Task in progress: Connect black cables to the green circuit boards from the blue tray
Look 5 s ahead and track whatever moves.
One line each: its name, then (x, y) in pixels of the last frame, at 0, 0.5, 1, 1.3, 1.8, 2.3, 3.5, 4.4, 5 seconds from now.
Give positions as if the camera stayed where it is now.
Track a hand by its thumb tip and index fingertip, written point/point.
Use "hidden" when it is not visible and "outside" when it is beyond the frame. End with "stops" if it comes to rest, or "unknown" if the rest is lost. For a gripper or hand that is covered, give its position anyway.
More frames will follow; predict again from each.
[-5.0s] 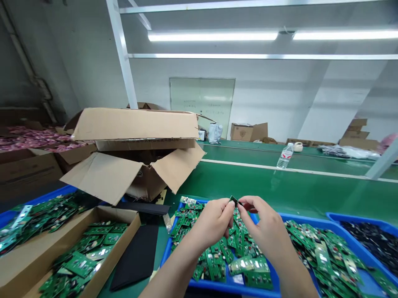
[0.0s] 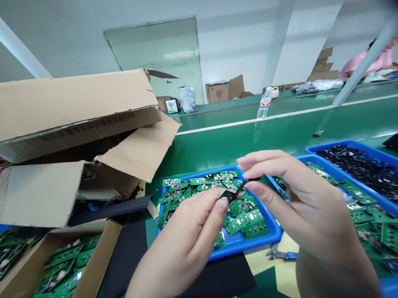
green circuit board: (226, 197) (225, 197) (216, 188) (223, 191) (219, 182) (213, 184) (215, 192) (224, 203) (221, 206)
short black strip: (241, 186) (237, 191) (232, 174) (238, 172) (230, 171) (236, 194) (236, 216) (238, 210) (229, 194)
left hand: (226, 202)/(219, 230) (226, 201)/(225, 223) (217, 193)/(219, 215) (223, 198)/(234, 199) (220, 187)/(230, 176) (212, 192)/(218, 160) (219, 198)/(220, 176) (230, 225)/(235, 187) (228, 227)/(228, 171)
right hand: (250, 183)/(246, 183) (251, 186)/(245, 177) (240, 190)/(237, 195) (241, 185)/(240, 200) (233, 189)/(224, 195) (241, 190)/(239, 211) (233, 219)/(244, 238) (226, 203)/(240, 218) (235, 193)/(238, 151)

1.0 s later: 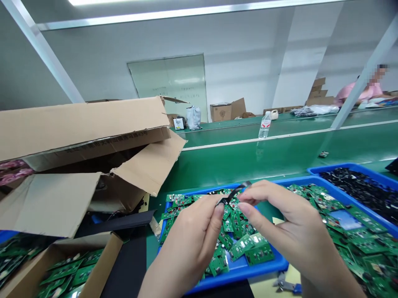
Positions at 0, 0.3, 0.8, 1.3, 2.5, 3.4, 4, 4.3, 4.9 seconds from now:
green circuit board: (222, 203) (228, 206) (225, 198) (220, 198) (221, 206) (229, 215) (227, 217) (227, 223) (231, 215)
short black strip: (236, 190) (242, 189) (234, 188) (239, 208) (239, 228) (242, 225) (233, 208) (236, 204) (239, 202)
left hand: (223, 208)/(225, 229) (228, 212)/(238, 216) (226, 203)/(234, 193) (218, 206)/(224, 177) (225, 212)/(226, 191) (234, 238)/(239, 201) (233, 237)/(233, 187) (231, 236)/(236, 194) (234, 236)/(240, 215)
right hand: (244, 206)/(240, 210) (244, 201)/(243, 215) (237, 205)/(229, 210) (244, 205)/(242, 225) (237, 228)/(247, 250) (231, 217)/(244, 232) (239, 208)/(241, 171) (244, 204)/(236, 208) (248, 203)/(233, 187)

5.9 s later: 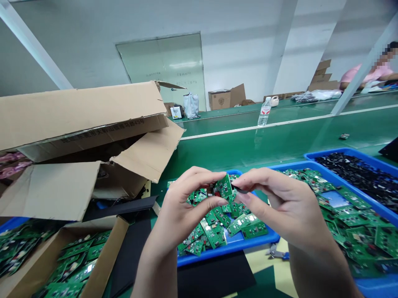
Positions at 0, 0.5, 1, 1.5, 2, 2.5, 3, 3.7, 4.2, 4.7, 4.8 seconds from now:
green circuit board: (225, 190) (221, 184) (224, 188) (226, 186) (225, 198) (227, 196) (228, 197) (225, 183) (221, 178) (223, 191) (220, 186)
short black strip: (236, 188) (232, 190) (235, 191) (232, 179) (229, 180) (226, 174) (226, 174) (222, 171) (220, 173) (208, 176) (203, 172)
left hand: (227, 200)/(229, 175) (219, 194)/(228, 175) (225, 196)/(231, 173) (233, 202)/(232, 177) (230, 194)/(234, 173) (227, 185)/(230, 169) (228, 188)/(230, 170) (222, 184)/(225, 163) (223, 182)/(224, 169) (210, 182)/(213, 169) (208, 180)/(208, 166)
right hand: (239, 194)/(235, 190) (230, 195)/(238, 202) (231, 197)/(240, 202) (231, 189)/(236, 195) (234, 185)/(234, 189) (228, 182)/(229, 183) (229, 182)/(229, 186) (228, 175)/(223, 173) (230, 174)/(224, 183) (277, 150)/(271, 152) (283, 145)/(279, 146)

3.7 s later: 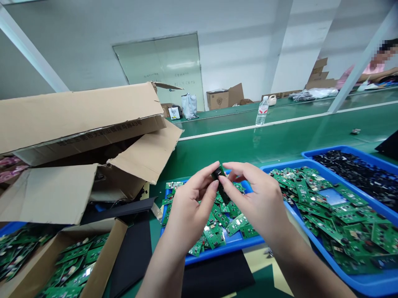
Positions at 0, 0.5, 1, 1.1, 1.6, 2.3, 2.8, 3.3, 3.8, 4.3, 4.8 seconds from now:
green circuit board: (221, 184) (217, 179) (218, 192) (215, 187) (207, 198) hidden hidden hidden hidden hidden hidden
short black strip: (218, 172) (216, 174) (203, 178) (198, 174) hidden hidden hidden hidden hidden hidden hidden
left hand: (218, 185)/(221, 164) (219, 183)/(219, 170) (206, 184)/(208, 170) (204, 182)/(203, 167) (198, 182)/(203, 174) (205, 190)/(207, 186) (216, 205)/(212, 218) (208, 208)/(202, 214) (202, 209)/(198, 215) (201, 205)/(195, 212) (200, 204)/(195, 210)
right hand: (224, 176)/(219, 174) (226, 175)/(220, 184) (272, 150)/(266, 152) (277, 145)/(274, 146) (273, 172)/(275, 165) (297, 207)/(297, 177) (344, 217)/(341, 205) (270, 204)/(271, 201) (266, 208)/(268, 204) (265, 208)/(268, 204) (264, 203)/(266, 200)

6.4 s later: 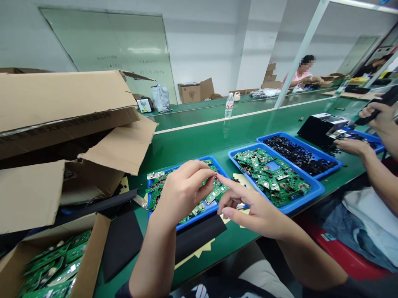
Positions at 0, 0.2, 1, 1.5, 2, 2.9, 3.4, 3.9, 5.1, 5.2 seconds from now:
black foam sheet: (198, 235) (198, 235) (198, 235) (198, 235) (198, 235) (198, 235) (198, 235) (198, 235) (207, 256) (207, 256)
left hand: (213, 177)/(215, 179) (212, 178)/(215, 180) (212, 180)/(216, 184) (213, 180)/(216, 184) (210, 179)/(215, 180) (208, 177)/(209, 177) (205, 177)/(206, 178) (170, 217)/(177, 214) (182, 277)/(182, 267) (181, 279)/(182, 268)
right hand: (223, 212)/(211, 176) (223, 211)/(211, 178) (227, 208)/(212, 183) (231, 206)/(217, 184) (233, 187)/(230, 183) (238, 173)/(238, 177) (235, 185)/(236, 180) (240, 183)/(242, 187) (188, 257)/(177, 260) (180, 257)/(173, 262)

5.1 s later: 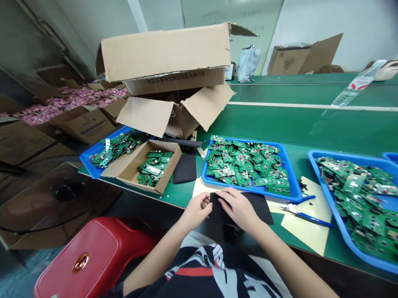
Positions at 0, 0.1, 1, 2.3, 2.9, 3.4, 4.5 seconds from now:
long black strip: hidden hidden (241, 192) (358, 157) (355, 156) (338, 152) (288, 150)
green circuit board: hidden hidden hidden hidden hidden (223, 157) (260, 133)
black foam sheet: (239, 209) (239, 209) (225, 209) (226, 202) stops
left hand: (213, 206)/(215, 203) (213, 208)/(215, 203) (197, 196)/(197, 189) (200, 182)/(201, 180) (204, 176)/(206, 167) (221, 161)/(221, 160) (268, 131)/(263, 141)
right hand: (222, 200)/(214, 196) (217, 196)/(211, 195) (260, 190)/(258, 192) (364, 132)/outside (357, 134)/(383, 118) (333, 134)/(349, 119) (288, 140)/(288, 129)

